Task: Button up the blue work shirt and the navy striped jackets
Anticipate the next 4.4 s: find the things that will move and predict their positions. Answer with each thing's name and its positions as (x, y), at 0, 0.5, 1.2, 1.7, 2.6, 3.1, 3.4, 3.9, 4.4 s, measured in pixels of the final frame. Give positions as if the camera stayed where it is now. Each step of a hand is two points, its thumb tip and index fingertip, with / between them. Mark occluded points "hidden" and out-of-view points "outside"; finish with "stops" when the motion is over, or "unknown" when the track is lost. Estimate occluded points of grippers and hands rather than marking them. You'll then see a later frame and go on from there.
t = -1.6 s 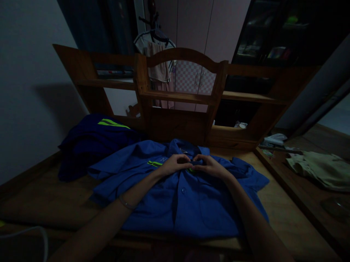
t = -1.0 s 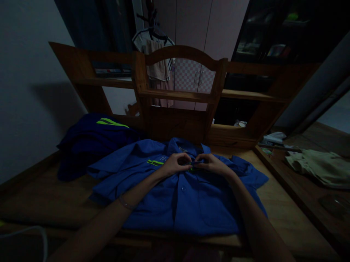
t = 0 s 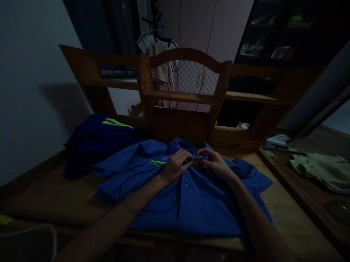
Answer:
right hand: (199, 161)/(197, 156) (199, 169)/(196, 162) (197, 162)/(198, 161) stops

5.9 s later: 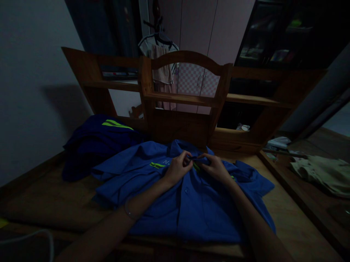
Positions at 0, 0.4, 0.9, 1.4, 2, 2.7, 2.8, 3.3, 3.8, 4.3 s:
blue work shirt: (187, 188) (187, 187) (187, 175) stops
left hand: (193, 162)/(193, 158) (198, 186)/(198, 176) (191, 164)/(194, 158) (183, 158)/(190, 158) (190, 164)/(192, 161) (189, 168)/(192, 161) (189, 168)/(192, 161) (189, 168)/(193, 164) (191, 167)/(191, 162) (188, 166)/(190, 162)
right hand: (200, 163)/(198, 160) (208, 154)/(205, 153) (211, 146)/(215, 131) (191, 164)/(190, 165) (193, 163)/(193, 167) (195, 165)/(196, 165) (196, 165)/(196, 165) (196, 169)/(198, 170) (196, 163)/(198, 168) (195, 165)/(198, 170)

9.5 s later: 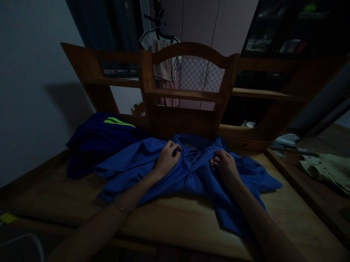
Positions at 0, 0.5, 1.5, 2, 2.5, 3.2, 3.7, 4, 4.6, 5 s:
left hand: (177, 152)/(182, 150) (199, 171)/(198, 159) (191, 164)/(189, 161) (193, 163)/(192, 161) (192, 160)/(194, 160) (193, 164)/(194, 160) (194, 165)/(193, 161) (195, 166)/(194, 160) stops
right hand: (215, 151)/(216, 155) (236, 141)/(238, 140) (197, 166)/(193, 153) (198, 164)/(198, 161) (197, 164)/(196, 161) (196, 164)/(195, 163) (197, 165)/(196, 164) (198, 163)/(198, 164) stops

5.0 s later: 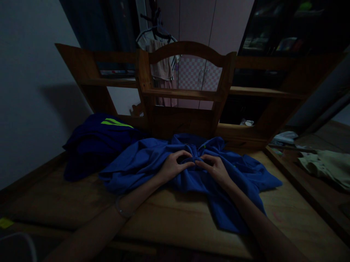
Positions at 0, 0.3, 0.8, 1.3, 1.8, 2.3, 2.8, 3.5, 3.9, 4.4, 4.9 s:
left hand: (195, 164)/(193, 158) (195, 164)/(193, 161) (191, 164)/(193, 161) (186, 167)/(193, 161) (186, 167)/(195, 160) (187, 167)/(196, 161) (186, 164)/(193, 156) (189, 164)/(192, 159) (197, 172)/(195, 161) (190, 163)/(193, 157) (184, 163)/(194, 157)
right hand: (198, 161)/(197, 163) (198, 161)/(198, 164) (199, 162)/(199, 163) (196, 163)/(195, 163) (196, 163)/(195, 163) (197, 161)/(197, 154) (200, 161)/(198, 159) (197, 163)/(195, 160) (216, 150)/(217, 146) (229, 150)/(232, 137) (200, 162)/(200, 152)

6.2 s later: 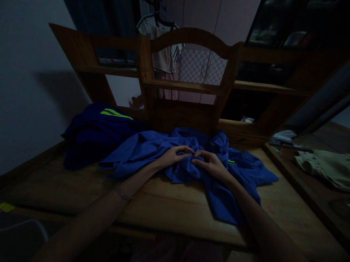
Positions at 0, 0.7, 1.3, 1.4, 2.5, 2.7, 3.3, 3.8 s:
left hand: (191, 156)/(195, 153) (189, 161)/(191, 158) (188, 160)/(191, 157) (189, 160)/(191, 158) (198, 164)/(198, 147) (197, 163)/(195, 156) (196, 163)/(196, 160) (198, 170)/(198, 166)
right hand: (194, 161)/(194, 159) (196, 159)/(193, 157) (197, 162)/(194, 158) (197, 160)/(194, 158) (211, 147)/(216, 151) (212, 146)/(215, 141) (200, 161)/(200, 157) (202, 172)/(202, 169)

